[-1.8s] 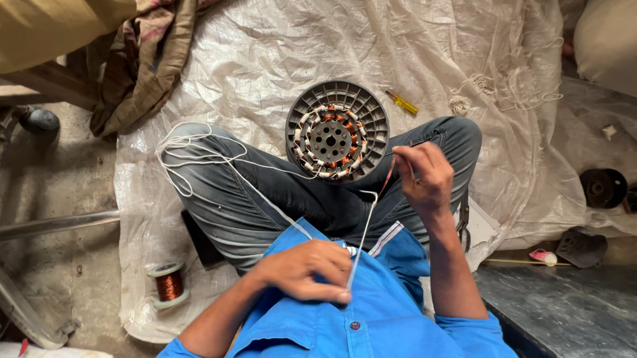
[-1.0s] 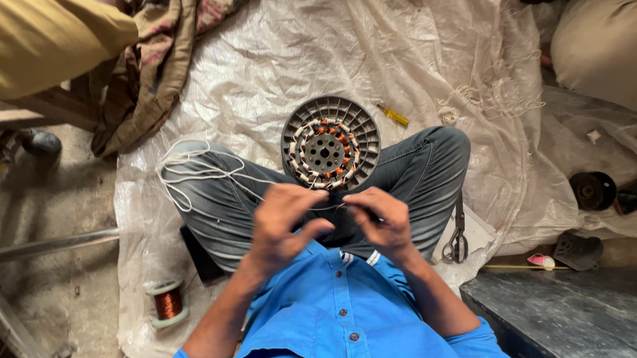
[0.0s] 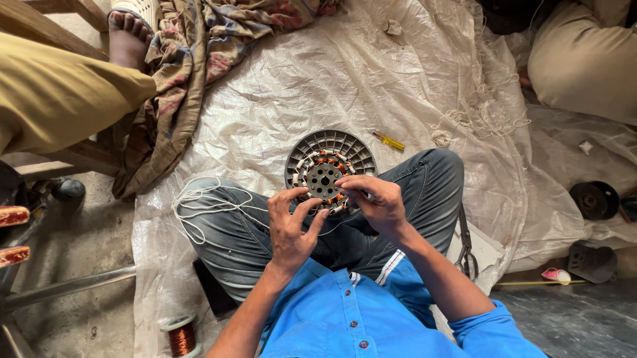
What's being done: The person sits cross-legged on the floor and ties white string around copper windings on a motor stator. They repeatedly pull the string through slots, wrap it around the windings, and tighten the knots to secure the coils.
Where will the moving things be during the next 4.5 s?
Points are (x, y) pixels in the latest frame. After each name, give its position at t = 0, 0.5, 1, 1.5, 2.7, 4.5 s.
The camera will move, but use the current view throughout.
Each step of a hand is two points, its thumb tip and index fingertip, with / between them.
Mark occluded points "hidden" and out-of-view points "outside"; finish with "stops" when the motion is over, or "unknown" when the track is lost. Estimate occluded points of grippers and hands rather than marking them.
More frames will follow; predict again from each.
white string: (234, 206) (231, 205) (231, 208) (233, 206) (250, 206) (417, 191)
left hand: (326, 212)/(319, 200) (329, 215)/(320, 197) (332, 216)/(324, 198) (329, 224)/(329, 215) (327, 228)/(334, 233) (310, 225)/(314, 224)
right hand: (350, 191)/(345, 185) (334, 185)/(332, 179) (331, 182)/(332, 175) (325, 221)/(325, 205) (403, 204)/(401, 180) (515, 190)/(510, 186)

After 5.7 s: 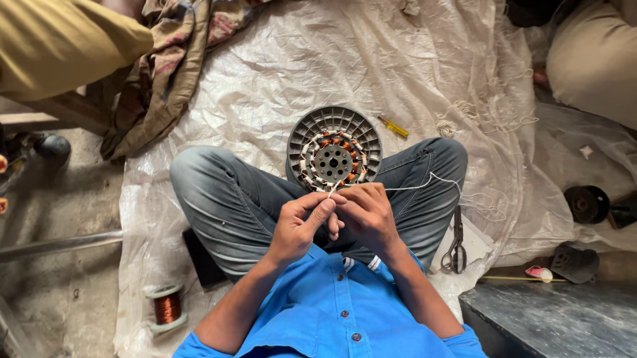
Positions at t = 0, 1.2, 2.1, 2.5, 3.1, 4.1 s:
white string: (398, 189) (410, 181) (406, 191) (391, 179) (392, 219) (393, 215)
left hand: (330, 204)/(344, 200) (334, 194)/(336, 177) (336, 200)/(333, 180) stops
right hand: (339, 210)/(338, 198) (339, 170)/(344, 163) (491, 233)/(482, 203) (402, 189)/(419, 165) (337, 221)/(336, 212) (330, 223)/(332, 218)

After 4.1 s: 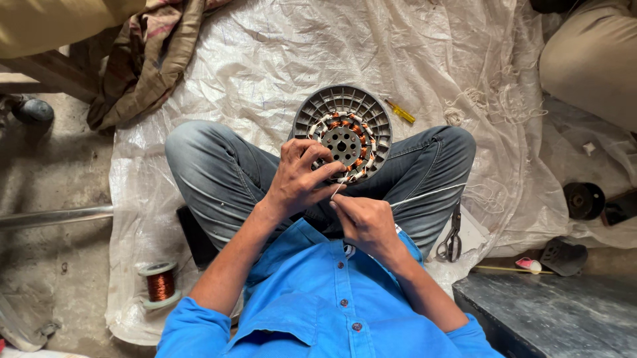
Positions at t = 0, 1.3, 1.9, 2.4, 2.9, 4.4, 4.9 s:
white string: (398, 203) (396, 194) (322, 200) (294, 137) (326, 189) (249, 171) (232, 158)
left hand: (341, 189)/(340, 168) (331, 157)/(331, 155) (279, 176)/(284, 187) (196, 84)/(204, 71) (295, 192)/(305, 181) (327, 220)/(333, 199) (332, 212)/(336, 176)
right hand: (333, 208)/(335, 204) (331, 206)/(331, 199) (347, 212)/(345, 205) (366, 172)/(366, 165) (343, 192)/(346, 185) (363, 204)/(365, 196) (362, 202)/(366, 195)

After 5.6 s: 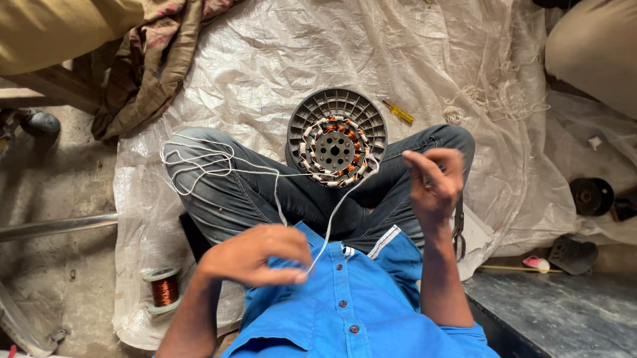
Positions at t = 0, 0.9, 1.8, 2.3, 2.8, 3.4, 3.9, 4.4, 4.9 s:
white string: (239, 169) (229, 166) (227, 167) (229, 167) (229, 167) (228, 168) (228, 169) (252, 173) (269, 185)
left hand: (299, 277)/(301, 264) (335, 209)/(338, 199) (333, 185)/(328, 180) (333, 186)/(329, 181) (333, 187)/(329, 183) (335, 187)/(330, 178) (344, 191)/(343, 185) (356, 233)/(360, 220) (336, 232)/(347, 229)
right hand: (404, 163)/(405, 154) (346, 208)/(349, 196) (361, 160)/(364, 157) (359, 153)/(359, 149) (359, 146)/(362, 142) (346, 154)/(347, 147) (342, 166)/(342, 151) (312, 293)/(294, 284) (395, 215)/(392, 201)

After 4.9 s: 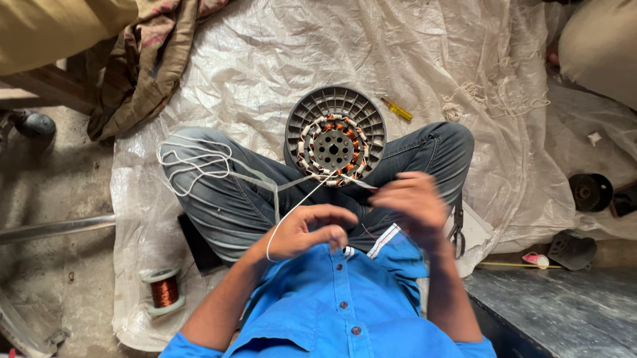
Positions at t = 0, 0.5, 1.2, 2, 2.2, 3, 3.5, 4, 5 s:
white string: (269, 184) (263, 173) (281, 172) (296, 174) (366, 169) (371, 174) (378, 173) (397, 179) (394, 177)
left hand: (337, 232)/(347, 229) (314, 194)/(320, 203) (330, 200)/(327, 197) (325, 195)/(321, 188) (323, 195)/(319, 189) (335, 206)/(333, 200) (319, 192)/(325, 188) (314, 165)/(326, 163) (332, 190)/(334, 176)
right hand: (397, 215)/(393, 200) (415, 180)/(421, 157) (401, 196)/(398, 177) (426, 185)/(419, 189) (519, 154)/(530, 148) (395, 185)/(404, 166) (418, 172)/(420, 165) (344, 190)/(334, 178) (349, 193)/(343, 187)

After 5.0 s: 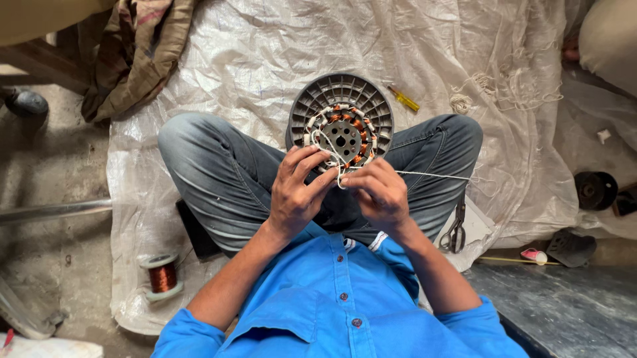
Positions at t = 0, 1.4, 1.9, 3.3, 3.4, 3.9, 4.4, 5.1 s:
white string: (398, 172) (330, 146) (396, 180) (396, 203) (397, 203) (393, 202) (386, 199) (352, 199)
left hand: (334, 183)/(337, 169) (347, 181)/(342, 159) (342, 176)/(339, 156) (325, 179)/(334, 160) (326, 182)/(334, 162) (334, 183)/(334, 161) (333, 183)/(334, 165) (319, 222)/(318, 204)
right hand: (352, 187)/(346, 181) (359, 141)/(368, 120) (455, 198)/(460, 197) (320, 221)/(316, 211) (317, 225)/(315, 215) (310, 222)/(306, 212) (304, 224)/(300, 213) (389, 192)/(390, 183)

